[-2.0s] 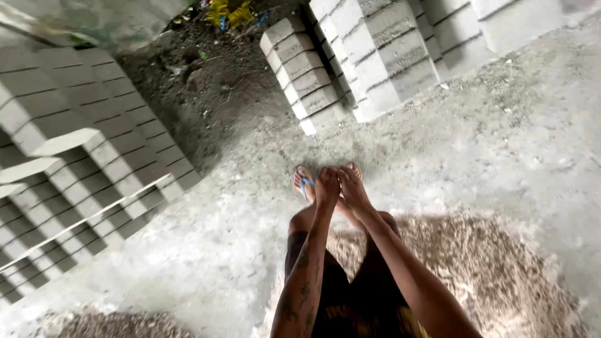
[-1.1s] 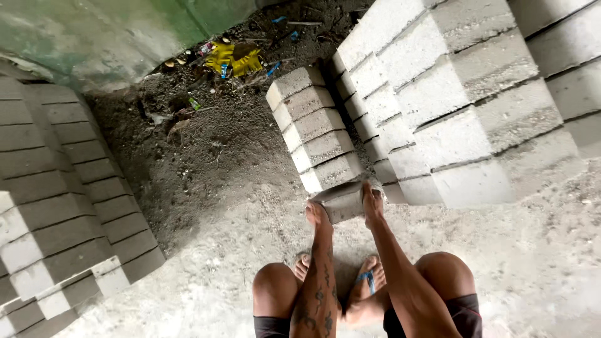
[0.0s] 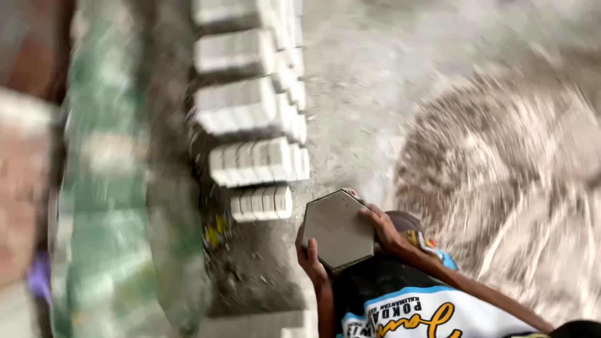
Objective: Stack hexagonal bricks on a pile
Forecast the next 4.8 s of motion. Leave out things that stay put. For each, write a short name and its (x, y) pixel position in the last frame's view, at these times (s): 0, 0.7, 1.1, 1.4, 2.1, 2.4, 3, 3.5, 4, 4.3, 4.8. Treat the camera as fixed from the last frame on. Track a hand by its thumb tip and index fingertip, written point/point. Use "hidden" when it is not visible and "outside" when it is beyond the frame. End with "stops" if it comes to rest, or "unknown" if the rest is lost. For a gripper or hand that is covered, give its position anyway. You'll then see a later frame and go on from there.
light gray hexagonal brick: (338, 229) outside outside outside outside outside outside outside hidden hidden hidden
left hand: (312, 240)/(302, 228) (533, 330)/(539, 316) outside outside outside outside outside outside unknown
right hand: (361, 213)/(361, 217) outside outside outside outside outside outside outside outside outside unknown

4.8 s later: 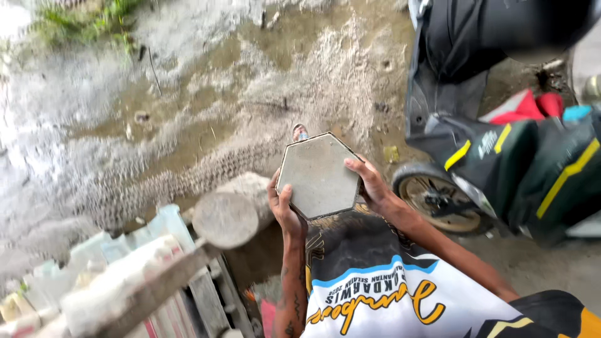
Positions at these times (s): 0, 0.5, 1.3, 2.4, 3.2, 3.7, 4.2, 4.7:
light gray hexagonal brick: (319, 177) outside outside outside outside hidden hidden hidden
left hand: (290, 187)/(280, 171) outside outside outside outside unknown
right hand: (345, 159)/(341, 158) outside outside outside outside unknown

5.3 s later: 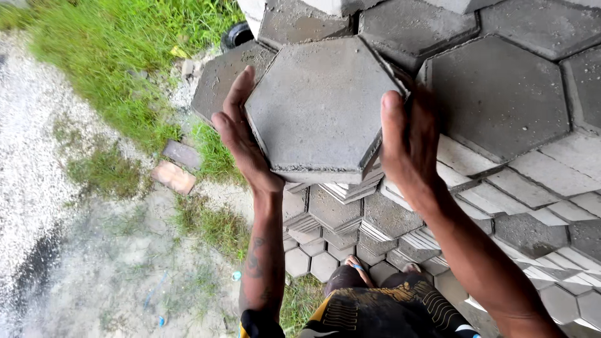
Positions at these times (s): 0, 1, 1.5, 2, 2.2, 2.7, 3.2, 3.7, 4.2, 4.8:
light gray hexagonal brick: (321, 108) (293, 104) (231, 95) (351, 128) (338, 121) (405, 46) (408, 52) (410, 6) (402, 14) (399, 8)
left hand: (214, 118)/(243, 71) (221, 101)/(245, 70) (185, 94)/(242, 69) (196, 87)/(240, 63) (212, 80)/(254, 57) (312, 2)/outside (397, 132)/(328, 4) (426, 72)/outside outside (338, 12)/(336, 8)

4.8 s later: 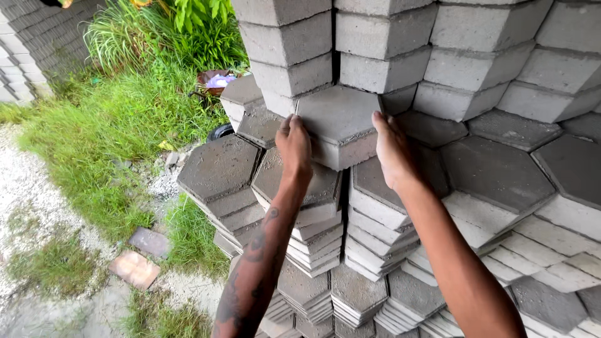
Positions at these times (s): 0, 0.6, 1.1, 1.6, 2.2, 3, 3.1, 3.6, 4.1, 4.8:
left hand: (299, 121)/(298, 119) (299, 124)/(280, 111) outside outside outside unknown
right hand: (378, 113)/(385, 116) (385, 124)/(398, 122) outside/(451, 313) outside outside unknown

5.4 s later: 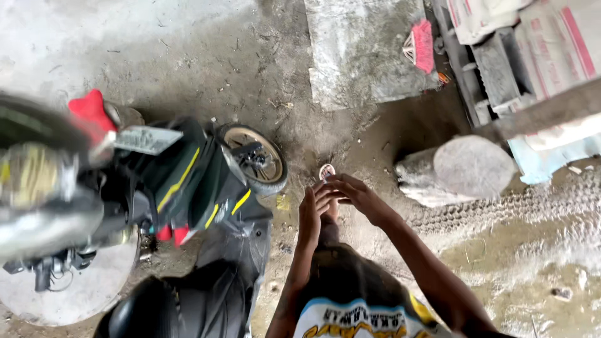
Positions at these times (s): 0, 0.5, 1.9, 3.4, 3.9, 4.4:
left hand: (307, 186)/(323, 179) outside outside outside outside outside
right hand: (333, 178)/(324, 176) (331, 7)/(322, 18) outside outside outside outside

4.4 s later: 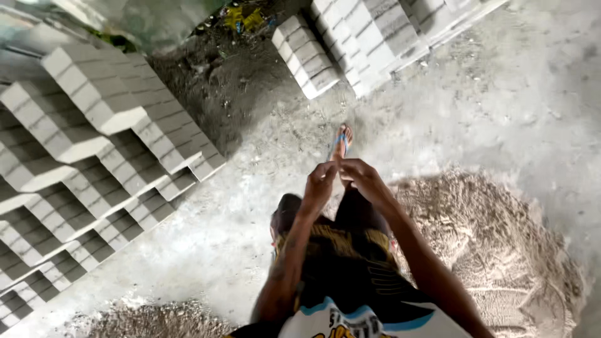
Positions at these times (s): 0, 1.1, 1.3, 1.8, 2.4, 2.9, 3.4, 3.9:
gray hexagonal brick: (321, 83) (322, 94) (320, 93) (325, 94) (336, 196) outside outside outside
left hand: (336, 163)/(335, 160) (302, 96)/(303, 103) (300, 95)/(303, 100) (280, 97)/(279, 97) (322, 231)/(310, 225) outside outside outside
right hand: (336, 166)/(337, 159) (331, 70)/(331, 76) (332, 72)/(336, 80) (368, 66)/(360, 62) (325, 159)/(326, 146) outside outside outside

